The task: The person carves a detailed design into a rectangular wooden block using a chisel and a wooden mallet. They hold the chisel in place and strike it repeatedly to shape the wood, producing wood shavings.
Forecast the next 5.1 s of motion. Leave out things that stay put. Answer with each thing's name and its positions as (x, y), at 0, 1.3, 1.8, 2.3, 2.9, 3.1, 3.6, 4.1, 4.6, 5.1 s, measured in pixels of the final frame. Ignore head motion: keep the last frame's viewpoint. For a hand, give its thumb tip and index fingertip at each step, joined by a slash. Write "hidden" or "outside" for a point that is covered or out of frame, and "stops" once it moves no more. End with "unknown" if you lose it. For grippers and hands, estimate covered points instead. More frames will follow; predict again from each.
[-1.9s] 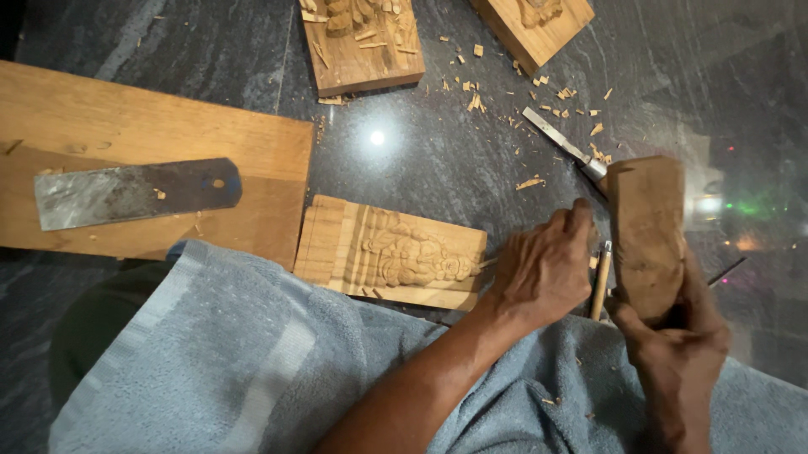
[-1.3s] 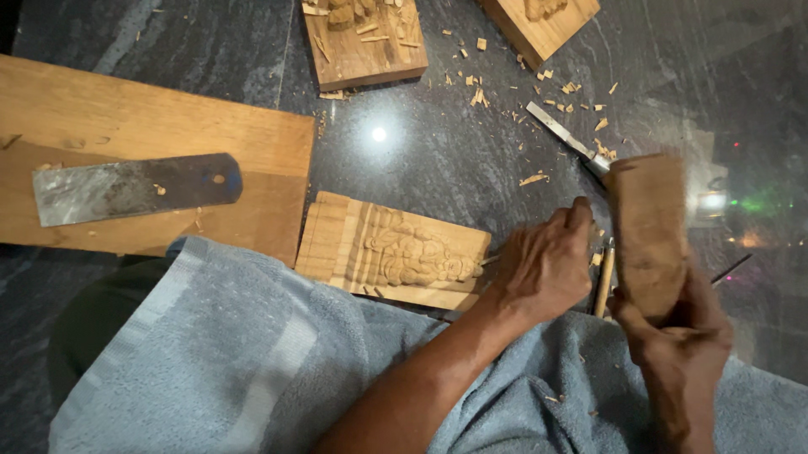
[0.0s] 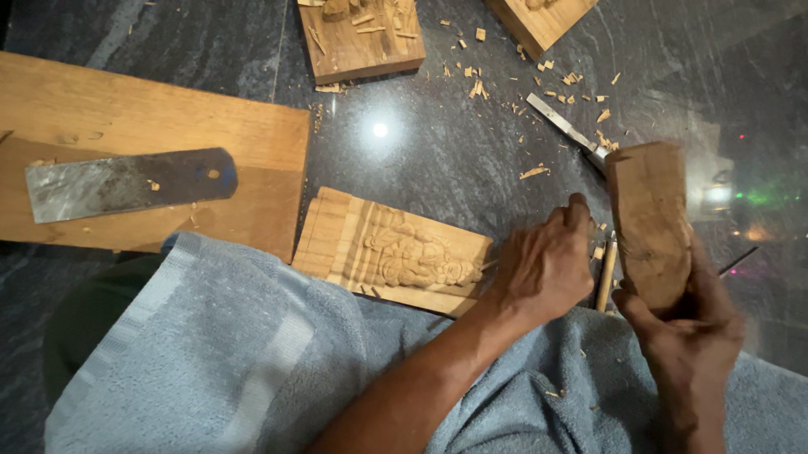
wooden block mallet: (650, 224) (545, 240) (532, 235) (566, 243) (541, 223) stops
small chisel with dull brown wooden handle: (543, 247) (458, 211) (464, 201) (477, 194) (484, 161) (485, 151) (499, 155) (529, 183) (541, 186) (536, 194)
pale wooden block with partly carved figure: (394, 253) (394, 253) (406, 272) (405, 252) stops
left hand: (573, 244)/(575, 216) (483, 232)/(477, 220) (489, 227)/(482, 206) (492, 213)/(496, 205) (498, 176)/(505, 175) (491, 163)/(500, 166) (514, 185)/(515, 175) (524, 203)/(530, 198) (533, 205)/(537, 206) (529, 211)/(535, 211)
right hand: (621, 291)/(677, 232) (544, 302)/(573, 270) (510, 302)/(546, 275) (546, 307)/(556, 291) (525, 286)/(547, 263) (521, 283)/(566, 252) (524, 286)/(567, 264) (523, 285)/(567, 256) (526, 285)/(566, 245) (527, 283)/(562, 245)

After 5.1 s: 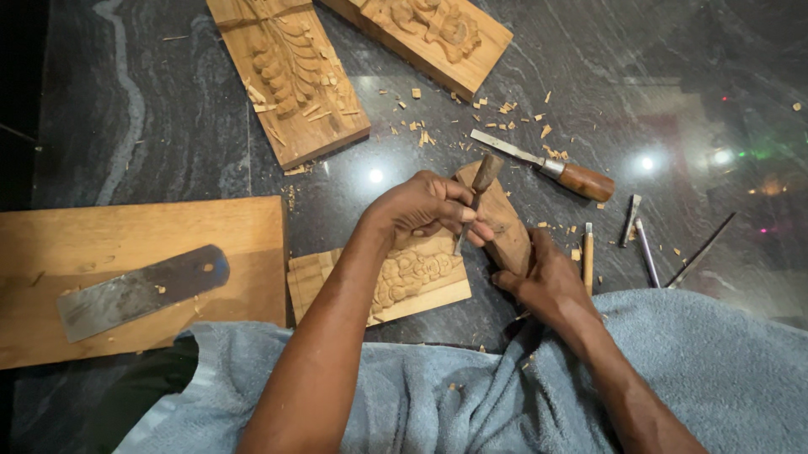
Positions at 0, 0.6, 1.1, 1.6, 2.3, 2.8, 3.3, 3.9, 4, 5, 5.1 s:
wooden block mallet: (497, 221) (588, 187) (557, 180) (573, 176) (491, 222) (496, 225) (492, 224) (489, 224) (489, 224) (551, 283) (555, 283)
small chisel with dull brown wooden handle: (476, 201) (475, 206) (478, 213) (455, 148) (407, 222) (442, 245) (440, 238) (450, 242) (450, 244) (435, 271) (436, 268)
left hand: (473, 216)/(482, 214) (469, 223)/(474, 224) (468, 232)/(476, 231) (455, 166)/(463, 169) (436, 232)/(434, 222) (466, 251)/(465, 247) (464, 245)/(463, 238) (472, 251)/(472, 244) (473, 251)/(471, 243) (462, 261)/(449, 267) (460, 261)/(444, 269)
right hand: (496, 278)/(523, 236) (556, 248)/(583, 212) (560, 254)/(587, 186) (558, 240)/(577, 195) (501, 276)/(514, 236) (508, 281)/(522, 241) (505, 282)/(518, 240) (502, 283)/(518, 241) (503, 284)/(518, 242) (600, 284)/(607, 248) (598, 288)/(608, 251)

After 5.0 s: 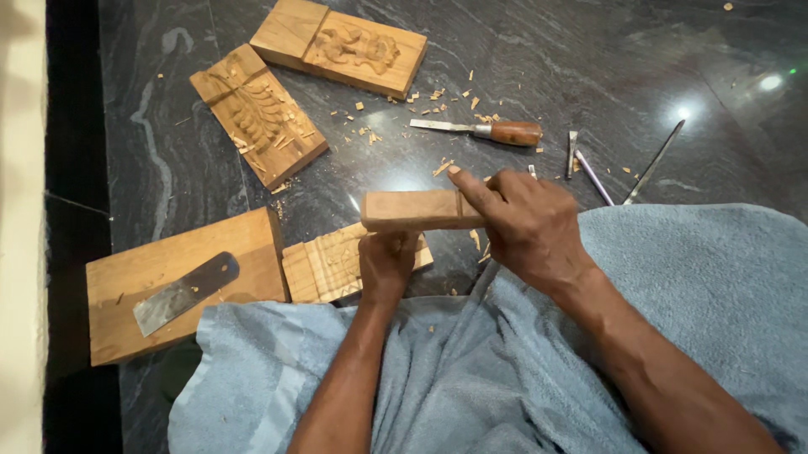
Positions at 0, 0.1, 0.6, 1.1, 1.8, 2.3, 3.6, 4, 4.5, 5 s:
wooden block mallet: (436, 209) (436, 208) (430, 215) (481, 171) (496, 149) (496, 147) (430, 224) (474, 167) (480, 156) (451, 180)
small chisel with dull brown wooden handle: (395, 240) (397, 237) (397, 243) (351, 208) (382, 214) (386, 212) hidden (365, 211) (390, 217) (407, 224)
left hand: (414, 226)/(409, 234) (413, 227)/(405, 237) (411, 230)/(405, 235) (372, 206)/(376, 199) (403, 216)/(405, 207) (403, 219)/(408, 208) (421, 237)/(417, 221) (391, 208)/(394, 200) (406, 218)/(410, 207) (416, 223)/(419, 222)
right hand: (485, 201)/(456, 169) (483, 205)/(454, 170) (475, 203)/(446, 175) (508, 224)/(516, 147) (504, 214)/(524, 140) (502, 216)/(524, 139) (482, 222)/(453, 194) (504, 215)/(513, 147) (495, 211)/(518, 134) (488, 205)/(490, 156)

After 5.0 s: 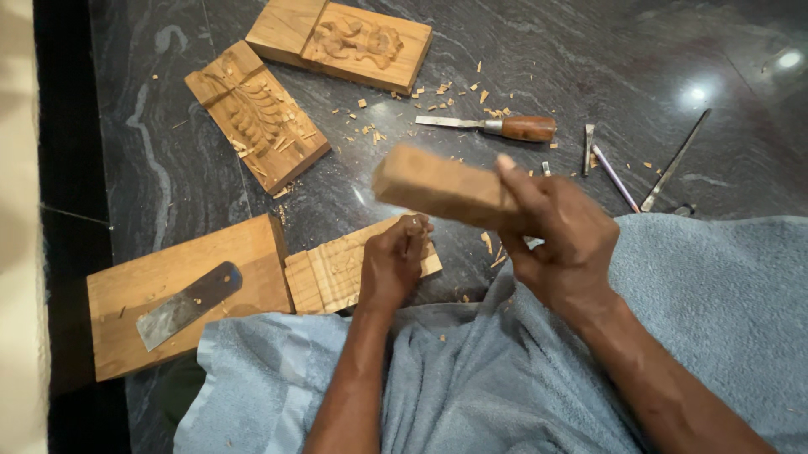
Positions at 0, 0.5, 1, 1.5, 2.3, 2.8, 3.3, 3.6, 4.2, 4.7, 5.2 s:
wooden block mallet: (457, 192) (486, 165) (491, 161) (466, 183) (511, 147) (481, 166) (472, 178) (486, 168) (465, 180) (490, 159) (528, 136)
small chisel with dull brown wooden handle: (412, 231) (354, 211) (393, 218) (415, 228) (391, 218) (410, 228) (378, 220) (378, 213) (405, 217) (364, 208) (393, 210)
left hand: (421, 229)/(424, 228) (384, 215)/(385, 209) (411, 227)/(415, 215) (421, 232)/(426, 222) (408, 227)/(413, 220) (418, 236)/(423, 228) (399, 220)/(401, 213) (401, 220)/(404, 213) (414, 228)/(417, 218) (387, 214)/(389, 206) (409, 221)/(413, 212)
right hand: (497, 216)/(499, 167) (510, 220)/(527, 147) (502, 224)/(534, 140) (502, 219)/(511, 162) (509, 223)/(552, 133) (503, 222)/(533, 150) (499, 230)/(506, 161) (500, 230)/(525, 148) (495, 224)/(508, 159) (500, 223)/(537, 151) (508, 209)/(564, 162)

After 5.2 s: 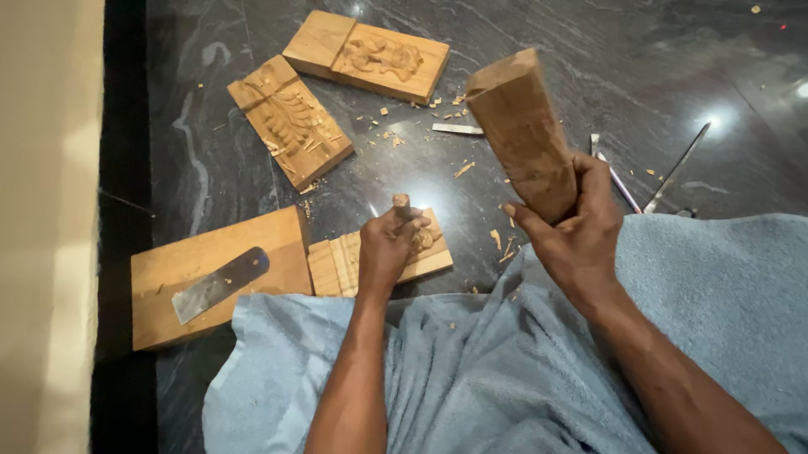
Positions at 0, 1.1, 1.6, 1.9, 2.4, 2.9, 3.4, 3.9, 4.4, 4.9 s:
wooden block mallet: (525, 139) (476, 158) (477, 158) (455, 176) (454, 175) (473, 166) (461, 179) (461, 178) (458, 177) (477, 162)
small chisel with dull brown wooden handle: (403, 211) (369, 210) (389, 218) (403, 228) (393, 224) (367, 212) (389, 221) (396, 225) (406, 227) (363, 215)
left hand: (418, 221)/(422, 214) (393, 217)/(394, 209) (407, 223)/(408, 217) (409, 227)/(415, 221) (410, 228)/(414, 222) (394, 218)/(393, 208) (410, 231)/(415, 224) (411, 235)/(418, 229) (413, 240)/(419, 232) (388, 220)/(389, 213)
right hand: (508, 205)/(558, 162) (491, 215)/(518, 137) (482, 212)/(518, 137) (484, 216)/(488, 154) (495, 213)/(501, 151) (506, 217)/(511, 145) (498, 223)/(499, 158) (492, 219)/(504, 155) (490, 217)/(500, 157) (498, 218)/(517, 142)

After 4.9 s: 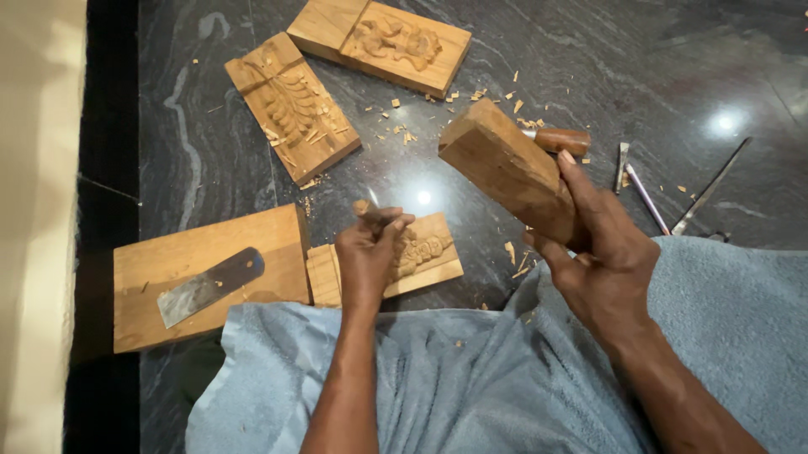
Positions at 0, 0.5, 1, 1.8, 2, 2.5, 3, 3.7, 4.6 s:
wooden block mallet: (513, 175) (495, 188) (480, 196) (460, 218) (479, 201) (504, 177) (482, 194) (468, 207) (477, 192)
small chisel with dull brown wooden handle: (375, 217) (407, 220) (415, 224) (418, 243) (402, 235) (391, 229) (411, 232) (411, 241) (399, 240)
left hand: (401, 224)/(403, 215) (425, 230)/(428, 224) (428, 233)/(432, 223) (426, 243)/(432, 230) (407, 217)/(408, 209) (412, 232)/(414, 221) (421, 231)/(424, 219) (409, 231)/(413, 224) (411, 235)/(419, 227)
right hand: (529, 238)/(564, 159) (530, 243)/(547, 170) (518, 243)/(541, 180) (516, 242)/(502, 202) (517, 249)/(521, 184) (515, 243)/(552, 161) (513, 244)/(537, 172) (515, 242)/(507, 189) (509, 250)/(526, 173)

